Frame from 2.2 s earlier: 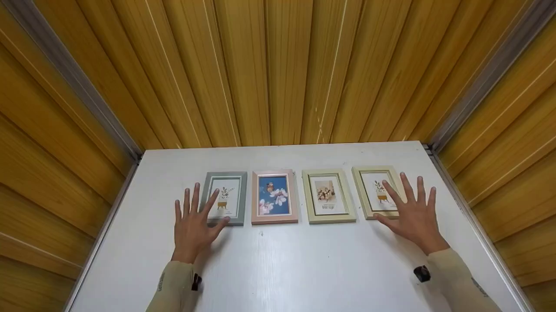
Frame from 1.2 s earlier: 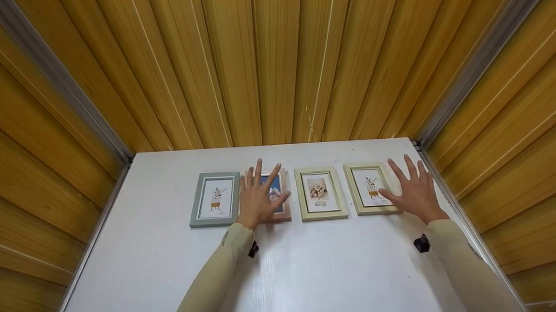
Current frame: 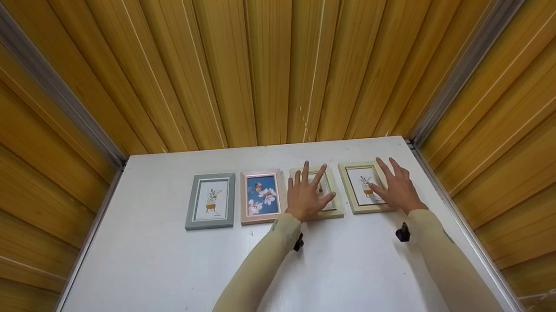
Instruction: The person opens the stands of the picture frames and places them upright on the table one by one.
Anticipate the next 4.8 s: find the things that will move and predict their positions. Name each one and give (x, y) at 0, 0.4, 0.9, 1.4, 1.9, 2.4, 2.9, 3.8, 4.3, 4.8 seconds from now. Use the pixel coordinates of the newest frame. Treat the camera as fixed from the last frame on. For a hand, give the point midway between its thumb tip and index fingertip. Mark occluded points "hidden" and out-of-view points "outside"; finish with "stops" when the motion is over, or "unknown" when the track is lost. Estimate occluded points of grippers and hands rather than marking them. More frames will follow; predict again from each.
left hand: (335, 182) (350, 183) (357, 184) (359, 191) (361, 196) (363, 196) (365, 204) (368, 213) (367, 209) (364, 200)
right hand: (379, 175) (380, 174) (387, 177) (389, 184) (390, 193) (391, 189) (394, 194) (395, 199) (394, 196) (395, 184)

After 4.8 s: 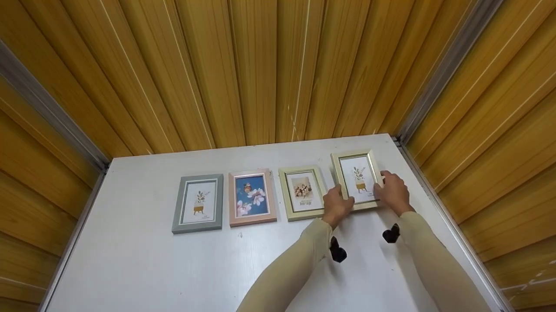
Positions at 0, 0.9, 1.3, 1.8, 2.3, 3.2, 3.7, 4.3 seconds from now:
left hand: (352, 198) (348, 189) (352, 186) (354, 186) stops
right hand: (383, 181) (383, 175) (380, 174) (377, 176) (376, 174) (373, 177) (374, 173) (356, 143)

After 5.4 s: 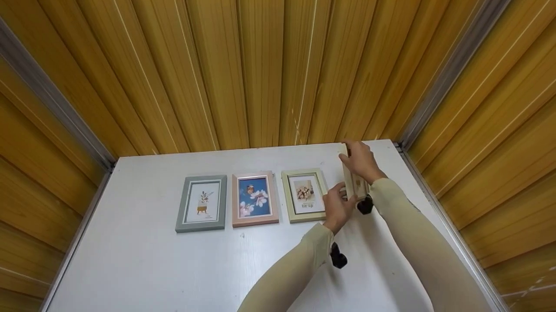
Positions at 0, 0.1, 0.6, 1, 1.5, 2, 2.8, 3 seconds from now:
right hand: (345, 151) (346, 151) (348, 151) (356, 146) (359, 148) (361, 149) (364, 145) (366, 145)

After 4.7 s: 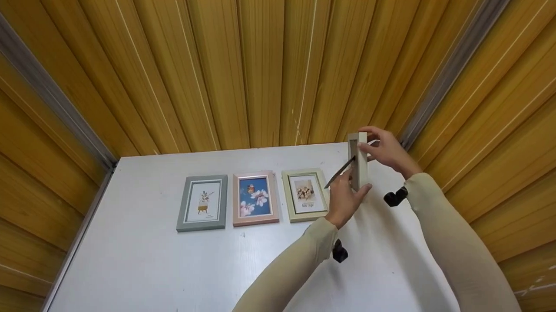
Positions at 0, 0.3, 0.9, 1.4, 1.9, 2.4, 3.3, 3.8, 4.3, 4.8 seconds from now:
pale green frame with potted plant picture: (358, 162) (353, 165) (351, 168) (352, 165) (356, 163) (362, 167) (361, 167) (363, 168) stops
left hand: (368, 179) (366, 185) (364, 187) (361, 184) (355, 183) (354, 186) (344, 176) (350, 178) (354, 184) (353, 184)
right hand: (363, 141) (357, 144) (353, 146) (356, 140) (376, 148) (377, 156) (381, 159) (385, 160) stops

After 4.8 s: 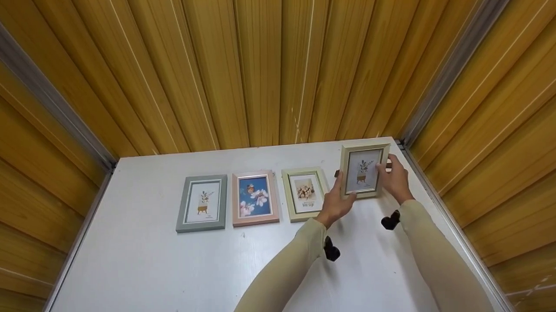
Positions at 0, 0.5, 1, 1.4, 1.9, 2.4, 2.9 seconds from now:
left hand: (354, 184) (355, 187) (356, 190) (355, 188) (355, 187) (348, 185) (337, 180)
right hand: (386, 161) (386, 163) (386, 163) (386, 164) (386, 164) (388, 157) (390, 149)

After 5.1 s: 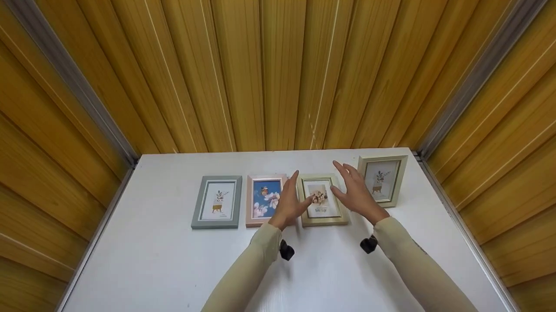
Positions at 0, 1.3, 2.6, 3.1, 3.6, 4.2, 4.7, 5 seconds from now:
pale green frame with bouquet picture: (321, 199) (320, 200) (320, 199) (320, 199) (320, 197) (319, 188) stops
left hand: (310, 187) (314, 192) (312, 203) (310, 204) (309, 202) (307, 193) stops
right hand: (337, 178) (333, 189) (336, 197) (339, 198) (339, 196) (342, 183) stops

